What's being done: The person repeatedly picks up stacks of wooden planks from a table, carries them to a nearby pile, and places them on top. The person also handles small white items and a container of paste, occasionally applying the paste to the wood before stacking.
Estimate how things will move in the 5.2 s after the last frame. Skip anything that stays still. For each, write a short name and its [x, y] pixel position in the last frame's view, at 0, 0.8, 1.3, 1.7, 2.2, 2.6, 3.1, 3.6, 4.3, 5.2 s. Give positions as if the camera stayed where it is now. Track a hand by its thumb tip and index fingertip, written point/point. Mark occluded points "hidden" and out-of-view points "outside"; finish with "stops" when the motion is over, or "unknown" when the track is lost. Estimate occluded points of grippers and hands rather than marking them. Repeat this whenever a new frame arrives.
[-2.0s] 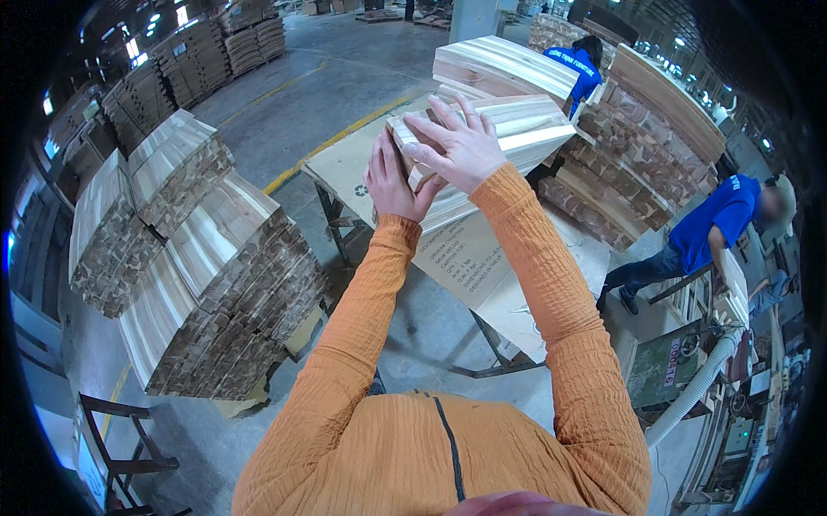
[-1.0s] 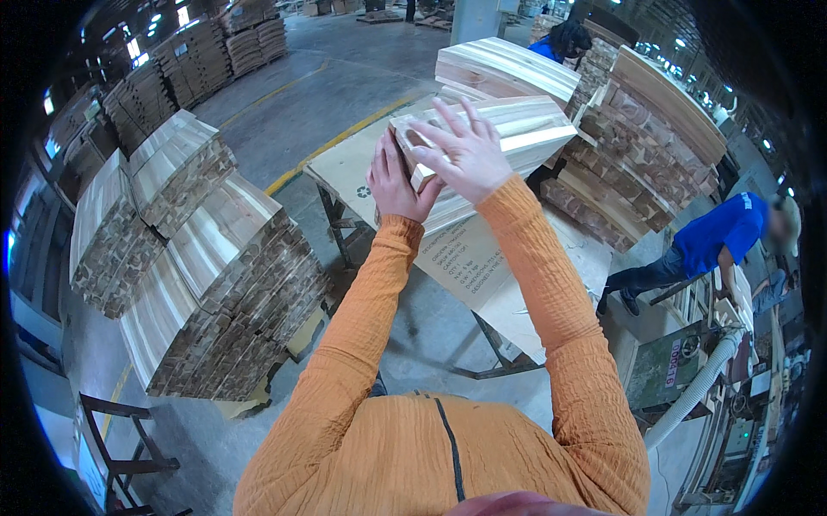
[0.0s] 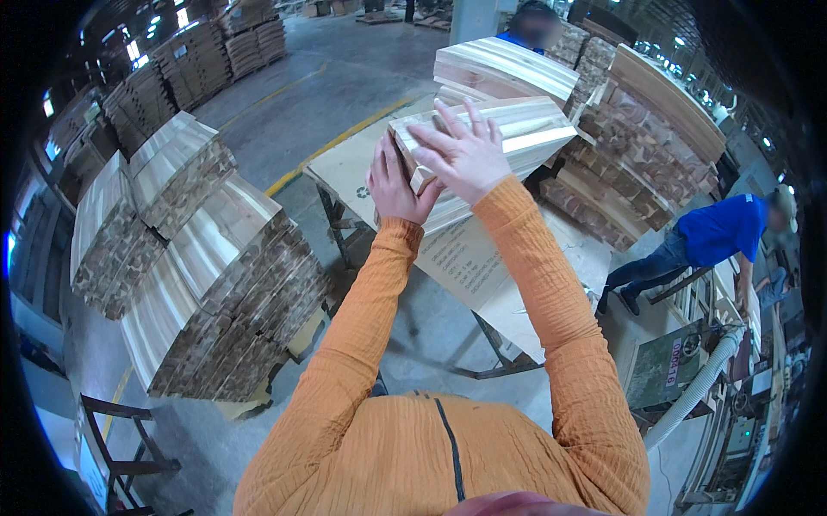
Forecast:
stack of glued wooden panels: [494, 155] [495, 157] [496, 156] [496, 156] [494, 157] [493, 156] [493, 155] [493, 157] [470, 159] [461, 175]
left hand: [443, 177]/[386, 136] [449, 181]/[386, 136] [450, 179]/[385, 136] [449, 179]/[386, 135] [449, 177]/[385, 134] [446, 176]/[384, 134] [448, 177]/[385, 133] [447, 176]/[386, 134] [437, 168]/[379, 129] [415, 146]/[369, 117]
right hand: [417, 157]/[417, 126] [421, 145]/[424, 114] [412, 150]/[421, 115] [411, 153]/[420, 117] [413, 150]/[419, 115] [418, 156]/[418, 119] [415, 150]/[421, 114] [420, 145]/[420, 113] [506, 143]/[495, 127] [544, 311]/[539, 303]

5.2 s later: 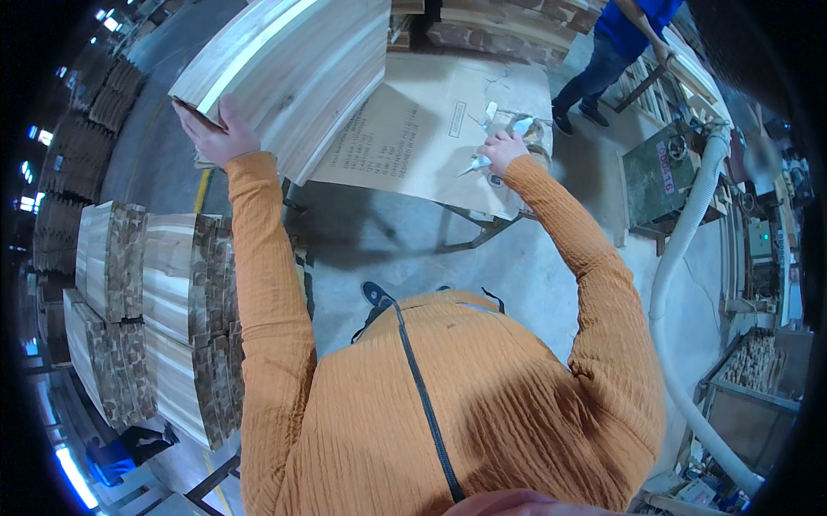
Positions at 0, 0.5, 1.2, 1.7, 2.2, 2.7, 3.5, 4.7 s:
stack of glued wooden panels: [297, 80] [286, 63] [281, 62] [276, 62] [276, 63] [276, 62] [278, 62] hidden
small white glue bottle: [479, 163] [481, 135] [220, 5] [224, 14] [223, 18] [224, 18] [225, 18] [213, 33]
left hand: [225, 93]/[175, 103] [240, 90]/[179, 102] [255, 90]/[185, 104] stops
right hand: [492, 161]/[483, 155] [483, 140]/[481, 130] outside [217, 4]/[226, 9] [214, 10]/[225, 15] [215, 10]/[227, 16] [215, 11]/[225, 16] [204, 30]/[215, 32]

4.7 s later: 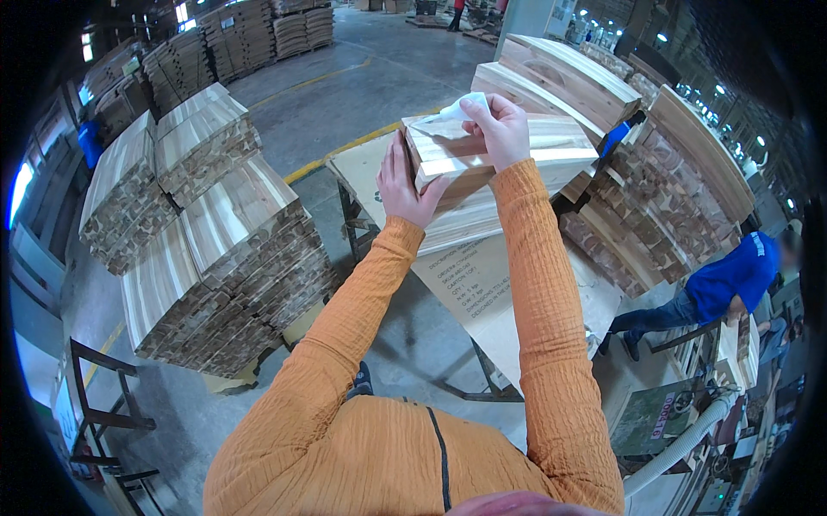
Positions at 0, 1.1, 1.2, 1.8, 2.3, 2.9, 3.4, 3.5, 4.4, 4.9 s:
small white glue bottle: [465, 108] [476, 115] [476, 117] [484, 109] [491, 110] [497, 112] [479, 108] [478, 109] [472, 105] [515, 97]
right hand: [465, 101]/[465, 108] [475, 103]/[473, 109] [475, 104]/[474, 110] [483, 98]/[482, 106] [491, 98]/[491, 106] [505, 100]/[502, 108] [487, 98]/[489, 111] [486, 98]/[487, 111] [478, 95]/[477, 107] [489, 82]/[486, 90]

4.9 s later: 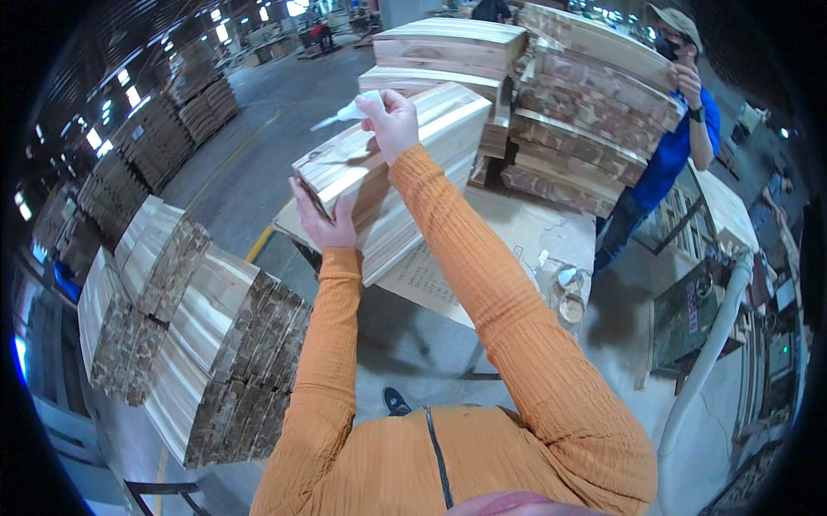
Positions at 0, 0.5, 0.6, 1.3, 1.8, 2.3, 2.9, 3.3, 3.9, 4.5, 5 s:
stack of glued wooden panels: [398, 174] [405, 170] [403, 173] [443, 199] [457, 216] [448, 200] [462, 216] [478, 252] [571, 201] [631, 75] [620, 47]
small white glue bottle: [360, 107] [521, 235] [522, 268] [584, 306] [546, 311] [540, 311] stops
left hand: [346, 193]/[294, 177] [352, 193]/[303, 175] [351, 196]/[302, 177] [398, 254]/[333, 215] [433, 288]/[358, 242] [420, 271]/[345, 227] [459, 300]/[391, 238] [398, 297]/[402, 260] [477, 274]/[480, 261] [605, 56]/[601, 39] [593, 31]/[588, 22]
right hand: [358, 96]/[361, 103] [526, 234]/[520, 233] [528, 269]/[525, 269] [577, 311]/[585, 310] [544, 315]/[546, 317] [526, 316]/[529, 322] [455, 252]/[467, 245] [487, 299]/[491, 294] [584, 271]/[572, 261] [630, 84]/[610, 72] [640, 174]/[621, 169]

